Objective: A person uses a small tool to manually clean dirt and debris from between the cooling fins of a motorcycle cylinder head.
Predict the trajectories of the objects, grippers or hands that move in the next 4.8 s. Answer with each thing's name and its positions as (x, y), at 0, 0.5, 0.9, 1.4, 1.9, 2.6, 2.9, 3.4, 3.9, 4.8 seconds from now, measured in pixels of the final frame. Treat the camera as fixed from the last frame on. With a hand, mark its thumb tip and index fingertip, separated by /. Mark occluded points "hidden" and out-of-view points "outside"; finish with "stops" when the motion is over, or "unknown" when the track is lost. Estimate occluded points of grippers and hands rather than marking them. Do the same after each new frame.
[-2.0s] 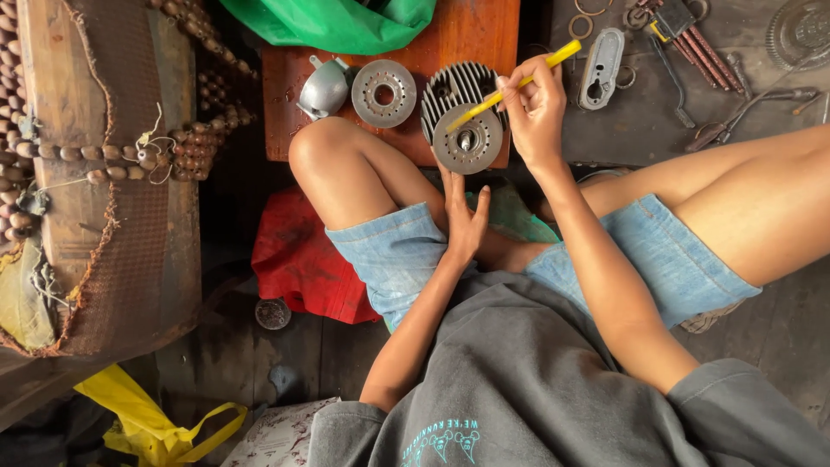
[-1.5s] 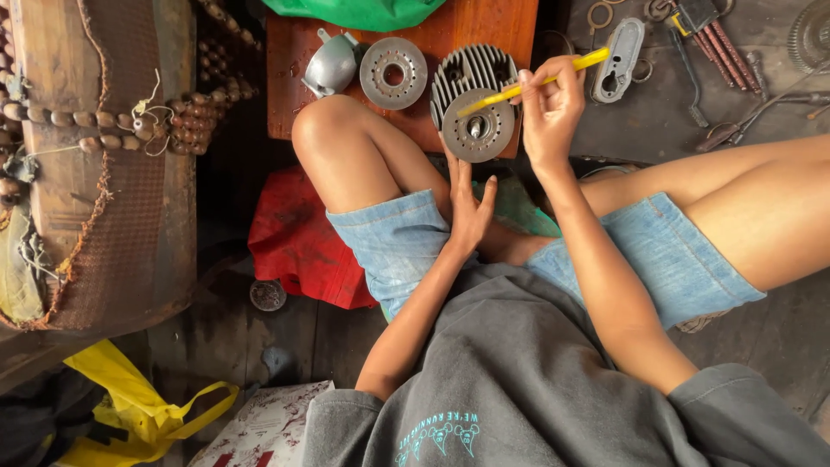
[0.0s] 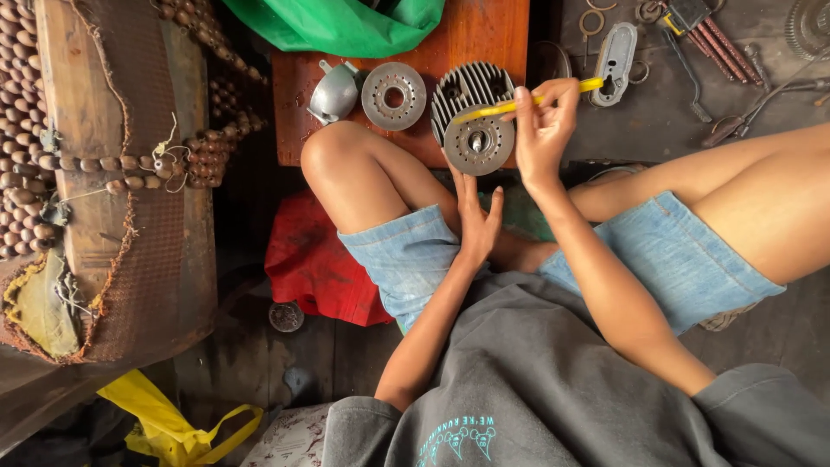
yellow-handled small brush: (528, 101) (522, 102) (538, 101) (542, 104) (536, 113) (532, 120) (529, 125) (544, 117) (521, 105) (542, 91)
left hand: (498, 185)/(462, 145) (498, 188)/(470, 152) (497, 187)/(437, 159) (494, 187)/(451, 152) (487, 184)/(451, 152) (448, 153)/(437, 139) (435, 130)/(442, 125) (442, 149)/(443, 147) (449, 154)/(446, 154) (447, 150)/(454, 158)
right hand: (523, 89)/(537, 105) (513, 96)/(533, 104) (535, 88)/(543, 109) (543, 90)/(547, 114) (537, 100)/(541, 123) (530, 109)/(537, 130) (529, 113)/(535, 134) (541, 102)/(547, 123) (512, 97)/(522, 112) (534, 80)/(542, 92)

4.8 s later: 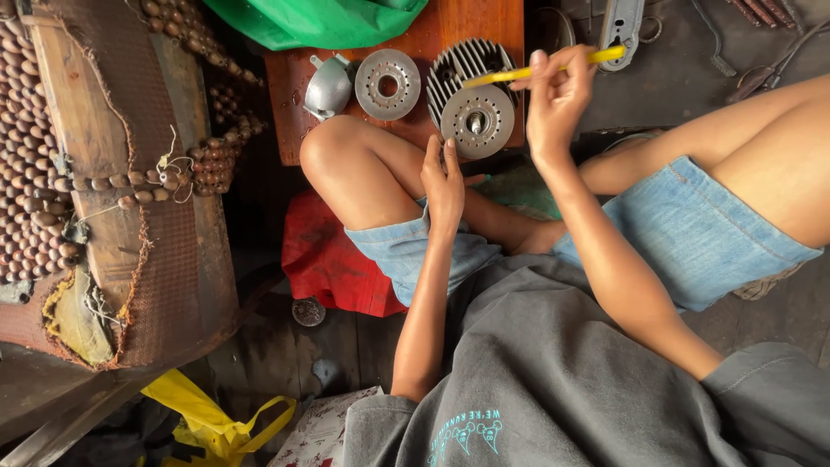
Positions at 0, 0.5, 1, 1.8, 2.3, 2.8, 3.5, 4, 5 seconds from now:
yellow-handled small brush: (543, 69) (548, 68) (539, 72) (507, 84) (506, 77) (522, 81) (518, 87) (509, 100) (537, 94)
left hand: (450, 141)/(458, 148) (450, 139)/(459, 150) (451, 139)/(461, 150) (451, 142)/(459, 143) (452, 141)/(459, 145) (454, 141)/(461, 140) (474, 146)/(468, 134) (480, 153)/(469, 136) (467, 150)/(478, 141)
right hand: (535, 58)/(544, 70) (532, 58)/(542, 73) (524, 62)/(534, 77) (495, 75)/(506, 90) (491, 71)/(502, 87) (509, 72)/(520, 88) (508, 77)/(517, 93) (497, 94)/(509, 107) (528, 82)/(543, 97)

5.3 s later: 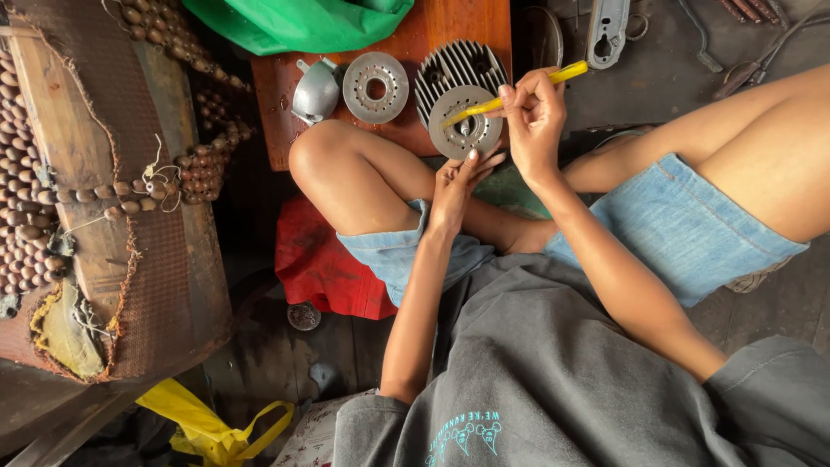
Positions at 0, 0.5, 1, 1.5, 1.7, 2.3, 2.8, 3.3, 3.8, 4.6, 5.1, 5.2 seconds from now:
yellow-handled small brush: (515, 96) (543, 58) (507, 93) (494, 103) (514, 76) (510, 102) (482, 115) (517, 67) (486, 123) (503, 125) (541, 70) (519, 74)
left hand: (473, 154)/(486, 157) (480, 155)/(492, 147) (481, 157)/(489, 152) (480, 156)/(488, 154) (483, 156)/(491, 149) (487, 158)/(491, 151) (485, 157)/(489, 152) (490, 159)/(491, 152) (492, 160)/(490, 150) stops
right hand: (503, 89)/(516, 101) (525, 54)/(540, 68) (493, 87)/(505, 101) (483, 96)/(496, 109) (501, 70)/(514, 86) (496, 97)/(519, 110) (467, 113)/(493, 121) (504, 52)/(523, 66) (470, 126)/(495, 133) (485, 129)/(520, 132) (526, 62)/(559, 74) (502, 70)/(535, 82)

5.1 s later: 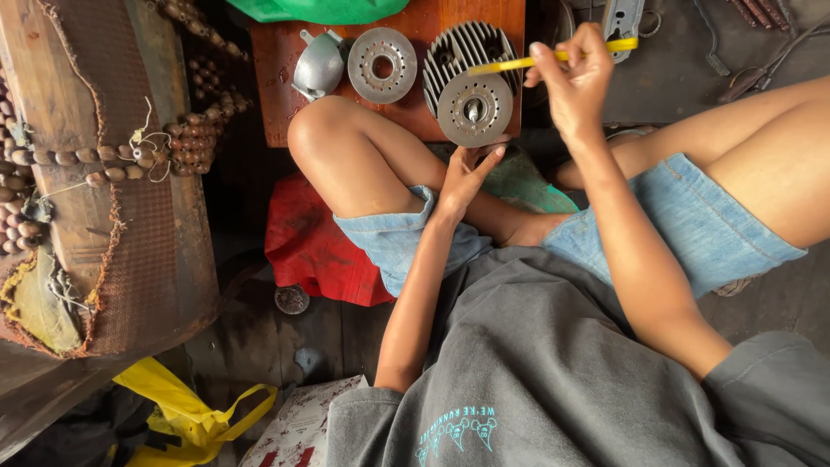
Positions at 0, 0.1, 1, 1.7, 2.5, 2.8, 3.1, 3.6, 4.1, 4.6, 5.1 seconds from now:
yellow-handled small brush: (552, 58) (530, 62) (521, 56) (559, 69) (529, 65) (519, 103) (568, 60) (557, 93) (555, 50) (528, 74) (561, 97)
left hand: (500, 153)/(497, 137) (500, 153)/(497, 135) (500, 152)/(497, 134) (501, 152)/(500, 135) (500, 152)/(497, 135) (500, 152)/(493, 135) (500, 152)/(498, 135) (500, 150)/(497, 134) (499, 151)/(497, 135) (487, 145)/(491, 135) (486, 144)/(492, 134)
right hand: (538, 49)/(570, 64) (513, 56)/(546, 71) (506, 51)/(539, 64) (547, 58)/(576, 76) (513, 60)/(543, 76) (502, 101)/(535, 109) (550, 54)/(581, 69) (535, 92)/(572, 98) (540, 43)/(571, 56) (513, 67)/(544, 82) (540, 93)/(572, 104)

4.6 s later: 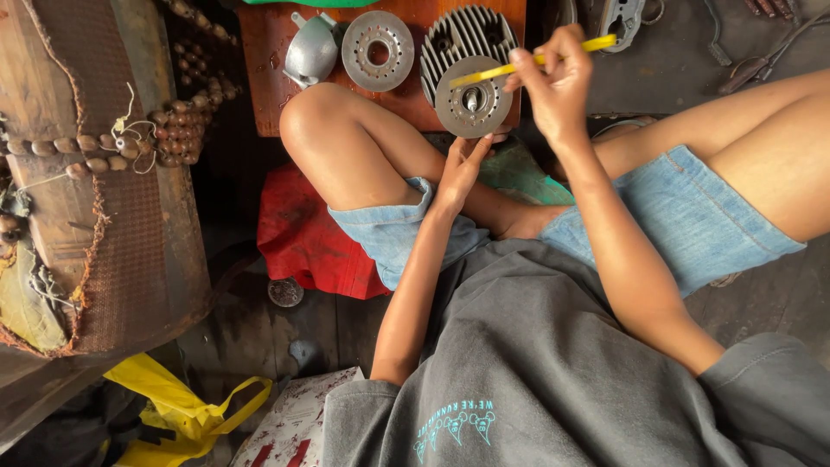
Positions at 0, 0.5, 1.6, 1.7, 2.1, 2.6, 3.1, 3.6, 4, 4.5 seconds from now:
yellow-handled small brush: (533, 62) (566, 87) (550, 61) (531, 68) (537, 76) (544, 64) (527, 76) (518, 79) stops
left hand: (488, 136)/(492, 126) (487, 135)/(493, 125) (489, 133)/(494, 125) (481, 129)/(493, 122) (474, 124)/(489, 120) stops
right hand: (517, 55)/(548, 71) (544, 83)/(577, 95) (538, 52)/(564, 71) (518, 61)/(548, 78) (520, 70)/(553, 87) (524, 57)/(556, 77) (502, 71)/(539, 94) (497, 81)/(533, 90) (499, 71)/(533, 92) (494, 73)/(523, 95)

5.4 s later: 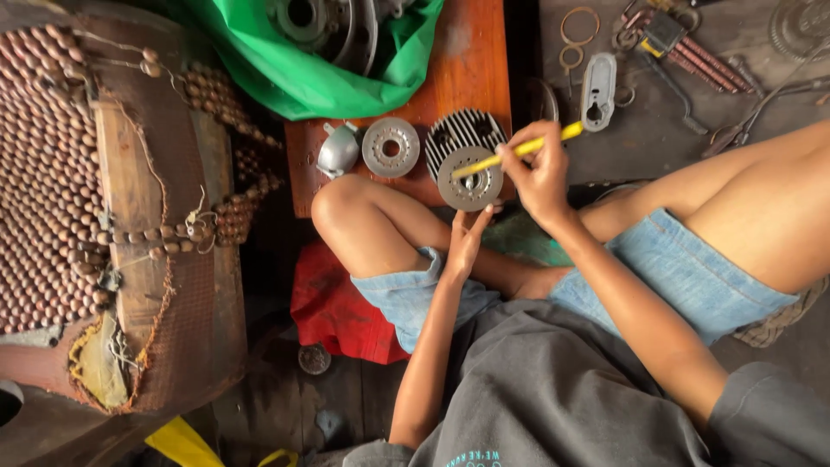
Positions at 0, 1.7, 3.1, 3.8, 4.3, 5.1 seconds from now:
yellow-handled small brush: (517, 152) (520, 154) (510, 164) (526, 159) (508, 149) (499, 140)
right hand: (501, 149)/(517, 140) (498, 155)/(506, 151) (494, 159)/(504, 155) (509, 160)/(521, 150) (490, 154)/(504, 142) (483, 142)/(495, 143)

